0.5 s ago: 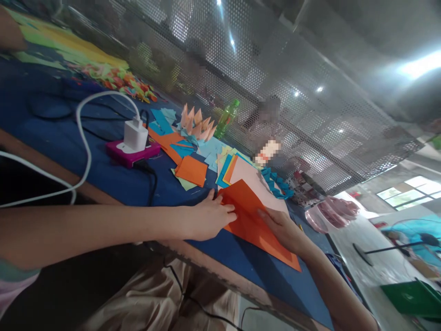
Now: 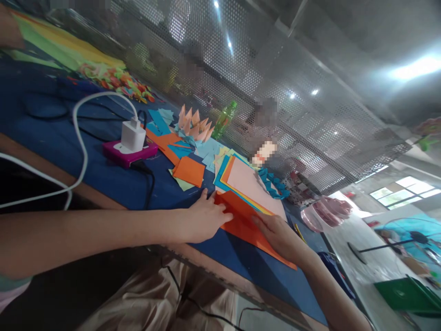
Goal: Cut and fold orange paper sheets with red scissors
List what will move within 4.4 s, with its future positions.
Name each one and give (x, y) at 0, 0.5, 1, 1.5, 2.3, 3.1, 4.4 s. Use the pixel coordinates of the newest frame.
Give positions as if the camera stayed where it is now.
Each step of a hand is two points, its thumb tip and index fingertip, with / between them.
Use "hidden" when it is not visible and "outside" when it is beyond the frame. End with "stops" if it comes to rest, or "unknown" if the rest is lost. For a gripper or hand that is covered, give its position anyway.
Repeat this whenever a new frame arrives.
large orange paper sheet: (248, 225) (249, 226) (255, 211) (253, 211) (254, 211) (258, 207) (249, 227)
left hand: (216, 219)/(230, 217) (215, 220)/(227, 219) (211, 216)/(234, 212) (219, 217)/(235, 213) (226, 208)/(232, 196) (238, 185)/(234, 186) (225, 207)/(233, 197)
right hand: (253, 215)/(254, 230) (248, 222)/(238, 220) (283, 200)/(282, 187) (255, 251)/(251, 223) (257, 244)/(250, 224) (266, 237)/(252, 230) (234, 208)/(235, 208)

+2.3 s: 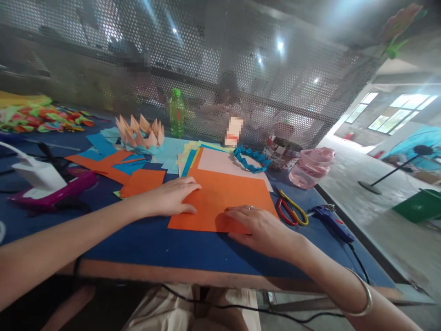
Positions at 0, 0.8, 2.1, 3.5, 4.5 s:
large orange paper sheet: (224, 200) (221, 196) (225, 219) (218, 221) (218, 220)
left hand: (195, 209)/(201, 193) (182, 184)/(184, 185) (189, 209)/(198, 195) (177, 206)/(178, 200) (181, 207)/(182, 210)
right hand: (231, 234)/(221, 217) (241, 222)/(228, 220) (203, 205)/(207, 204) (189, 202)/(203, 212) (187, 202)/(203, 212)

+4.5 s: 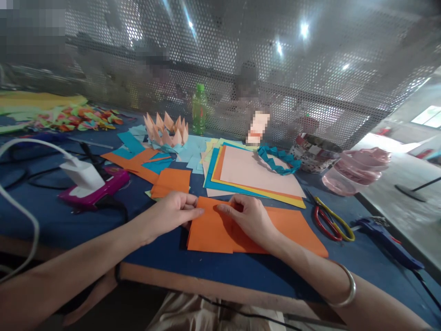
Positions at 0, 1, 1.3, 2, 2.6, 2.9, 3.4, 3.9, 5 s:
left hand: (213, 211)/(212, 214) (213, 211)/(211, 214) (206, 210)/(211, 197) (209, 281)/(232, 248) (209, 281)/(235, 249) (210, 284)/(232, 249) (212, 286)/(236, 249) (211, 284)/(235, 249) (209, 273)/(225, 230)
right hand: (217, 204)/(233, 216) (219, 205)/(233, 216) (218, 205)/(232, 215) (216, 205)/(231, 213) (215, 206)/(231, 213) (215, 207)/(231, 212) (215, 210)/(231, 206) (218, 210)/(231, 205) (228, 234)/(233, 209)

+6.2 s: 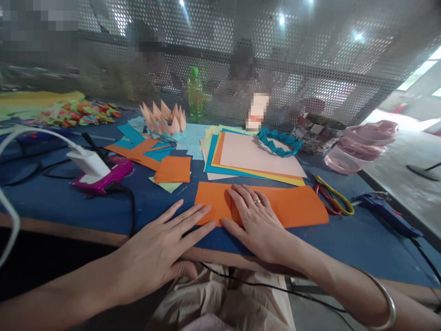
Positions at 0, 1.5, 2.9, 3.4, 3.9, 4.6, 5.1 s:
large orange paper sheet: (259, 206) (258, 203) (247, 202) (243, 201) (254, 203) (246, 205) (247, 206)
left hand: (197, 270)/(217, 226) (230, 268)/(236, 213) unknown
right hand: (223, 219)/(229, 193) (227, 218)/(237, 186) (301, 217)/(315, 192) (317, 217)/(331, 195) (331, 219)/(331, 198) (290, 204)/(279, 194) (279, 216)/(272, 194)

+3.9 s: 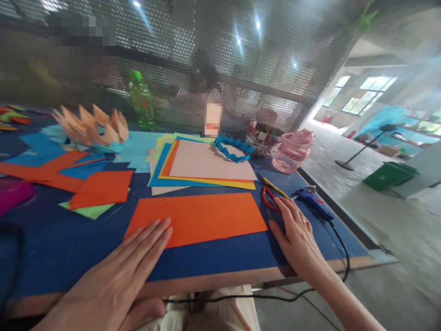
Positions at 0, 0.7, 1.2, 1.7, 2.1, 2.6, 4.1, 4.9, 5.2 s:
large orange paper sheet: (201, 217) (192, 221) (196, 221) (196, 220) (199, 218) (226, 142) (170, 137) (153, 130) (152, 130)
scissors with red and yellow handles: (271, 193) (271, 193) (271, 193) (271, 193) (271, 193) (271, 193) (271, 192) (230, 170) (234, 175)
left hand: (167, 298)/(173, 236) (151, 221)/(155, 191) (157, 230)/(164, 206) (156, 228)/(166, 203) (156, 224)/(159, 213) (194, 178)/(191, 159) (186, 163)/(186, 144) (171, 154)/(171, 134) (171, 153)/(170, 134)
right hand: (274, 219)/(273, 200) (237, 212)/(228, 203) (228, 226)/(223, 204) (236, 220)/(231, 192) (238, 194)/(236, 197) (253, 155)/(249, 157) (273, 199)/(268, 186) (217, 166)/(218, 165) (224, 167)/(218, 171)

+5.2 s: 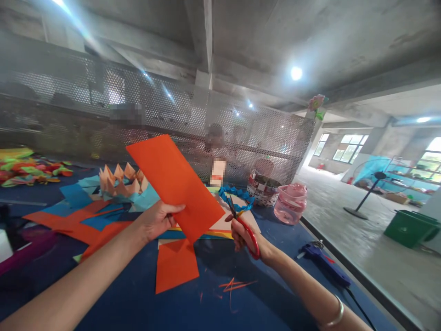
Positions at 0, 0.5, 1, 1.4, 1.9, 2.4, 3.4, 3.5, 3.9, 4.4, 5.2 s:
large orange paper sheet: (176, 186) (175, 184) (178, 186) (178, 186) (177, 185) (176, 185) (180, 187) (180, 186) (186, 190) stops
scissors with red and yellow handles: (241, 227) (239, 235) (238, 236) (237, 236) (238, 238) stops
left hand: (187, 205)/(189, 188) (186, 204)/(187, 185) (189, 205)/(191, 188) (189, 206)/(191, 188) (190, 205)/(191, 193) (191, 205)/(191, 193) (194, 206)/(194, 196) (194, 207)/(194, 196) (199, 211)/(200, 200) (198, 209)/(200, 198) (200, 212)/(201, 199)
right hand: (232, 219)/(226, 221) (227, 233)/(221, 229) (226, 235)/(221, 230) (226, 235)/(221, 232) (223, 235)/(223, 237) (223, 238)/(225, 238) (226, 240)/(224, 242) stops

